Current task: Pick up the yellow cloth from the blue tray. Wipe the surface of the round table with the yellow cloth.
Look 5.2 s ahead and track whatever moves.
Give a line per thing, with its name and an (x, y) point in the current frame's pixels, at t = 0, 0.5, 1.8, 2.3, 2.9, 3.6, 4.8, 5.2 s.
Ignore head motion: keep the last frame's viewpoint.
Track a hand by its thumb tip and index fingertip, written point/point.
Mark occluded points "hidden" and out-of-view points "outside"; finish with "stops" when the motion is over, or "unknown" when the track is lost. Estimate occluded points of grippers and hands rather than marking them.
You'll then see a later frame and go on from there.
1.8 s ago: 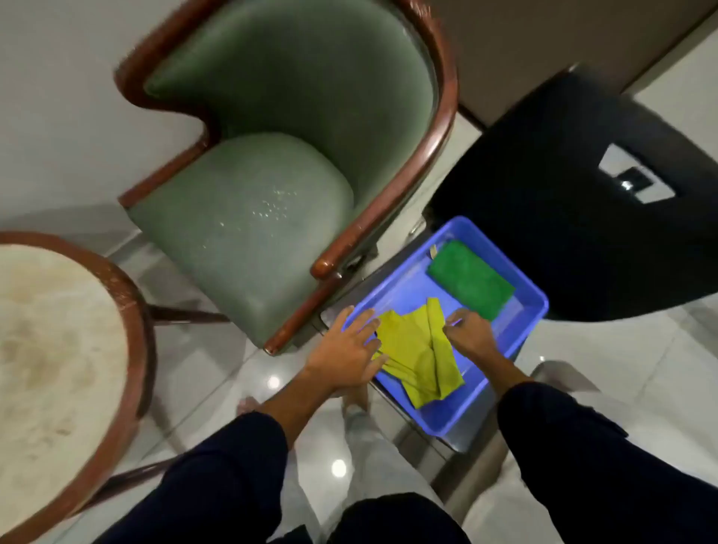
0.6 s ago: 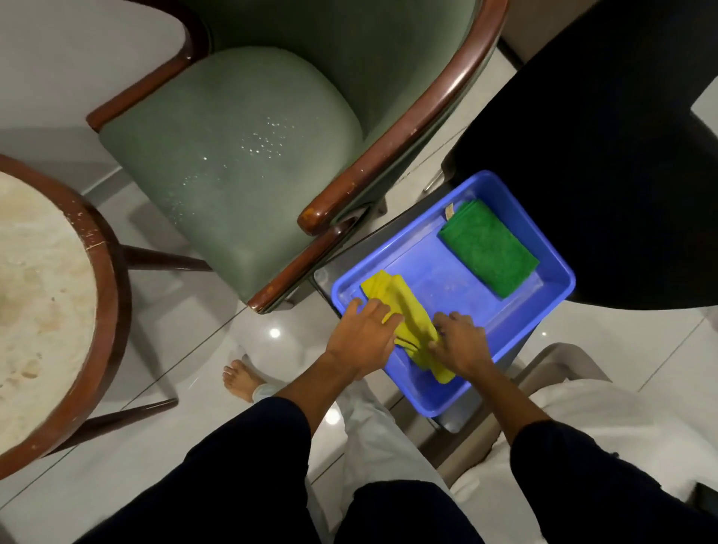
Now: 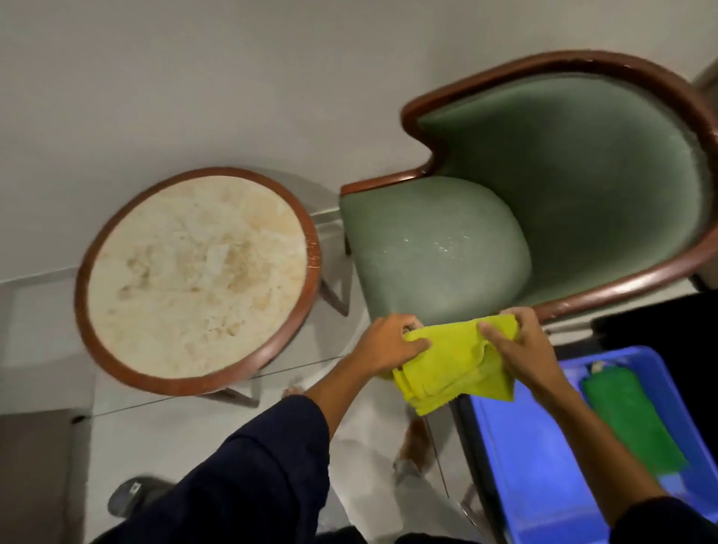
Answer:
yellow cloth: (455, 361) (274, 297) (289, 288) (286, 272) (269, 196) (200, 187) (260, 317) (160, 327)
left hand: (429, 344)/(423, 340) (237, 295)/(237, 283) (209, 276)/(198, 259) (208, 278)/(201, 263) (187, 271)/(167, 255) (188, 273)/(171, 255) (147, 323)/(133, 304) (109, 334)/(95, 322)
right hand: (482, 328)/(499, 318) (281, 280)/(297, 264) (265, 296)/(277, 272) (260, 279)/(279, 257) (244, 196)/(258, 180) (173, 187)/(182, 172) (235, 328)/(245, 303) (143, 340)/(136, 321)

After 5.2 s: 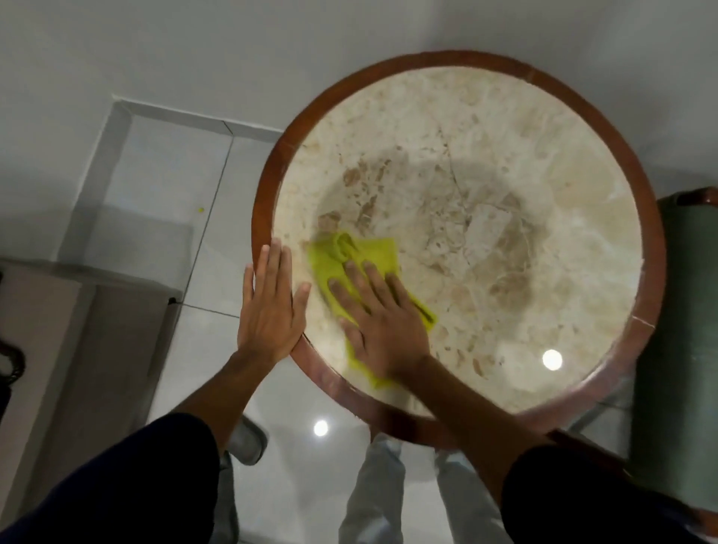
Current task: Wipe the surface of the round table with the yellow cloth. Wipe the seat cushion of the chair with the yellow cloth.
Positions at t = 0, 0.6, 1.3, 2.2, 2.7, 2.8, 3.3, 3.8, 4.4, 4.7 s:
yellow cloth: (366, 301) (330, 163) (426, 314) (647, 421) outside outside outside outside outside outside
left hand: (301, 283)/(279, 249) (305, 282)/(282, 247) (313, 279)/(299, 250) (637, 380)/(636, 348) outside outside (677, 276)/(662, 237) (704, 284)/(680, 241) (695, 287)/(682, 248) (699, 284)/(681, 248)
right hand: (345, 315)/(339, 278) (299, 175)/(302, 142) (392, 336)/(393, 292) (659, 448)/(691, 431) outside outside outside outside outside outside

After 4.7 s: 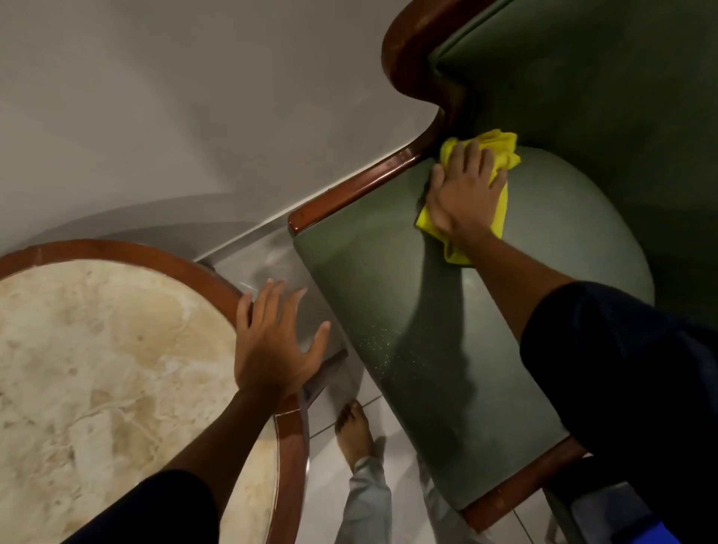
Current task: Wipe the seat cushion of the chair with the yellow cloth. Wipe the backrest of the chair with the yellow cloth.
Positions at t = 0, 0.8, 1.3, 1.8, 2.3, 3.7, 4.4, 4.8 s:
yellow cloth: (469, 193) (502, 376) (434, 381) (599, 349) (408, 223) outside outside outside
left hand: (323, 321)/(297, 292) (328, 324)/(300, 283) (352, 333)/(339, 289) (392, 352)/(382, 298) (351, 350)/(345, 294) outside outside outside
right hand: (427, 175)/(447, 153) (492, 378)/(499, 343) (400, 403)/(396, 361) (582, 309)/(611, 295) (370, 216)/(379, 186) outside outside outside

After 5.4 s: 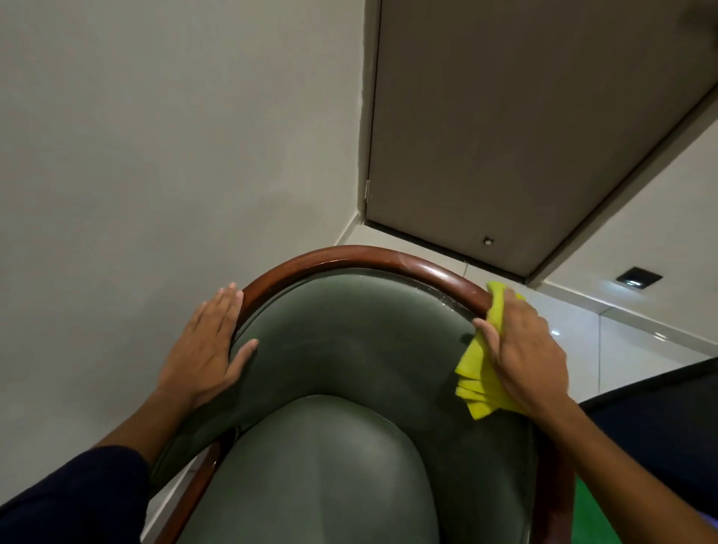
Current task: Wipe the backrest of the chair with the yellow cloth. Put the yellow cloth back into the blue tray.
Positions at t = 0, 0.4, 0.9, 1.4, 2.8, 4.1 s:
yellow cloth: (497, 357) (443, 305) (347, 303) (483, 388) (431, 331) (424, 487)
left hand: (255, 342)/(236, 292) (257, 342)/(236, 292) (255, 341)/(234, 294) (254, 343)/(231, 293) (256, 347)/(233, 293) (406, 421)/(412, 430)
right hand: (478, 319)/(502, 292) (405, 271)/(431, 252) (322, 310)/(312, 277) (455, 364)/(469, 333) (404, 315)/(426, 286) (446, 435)/(471, 382)

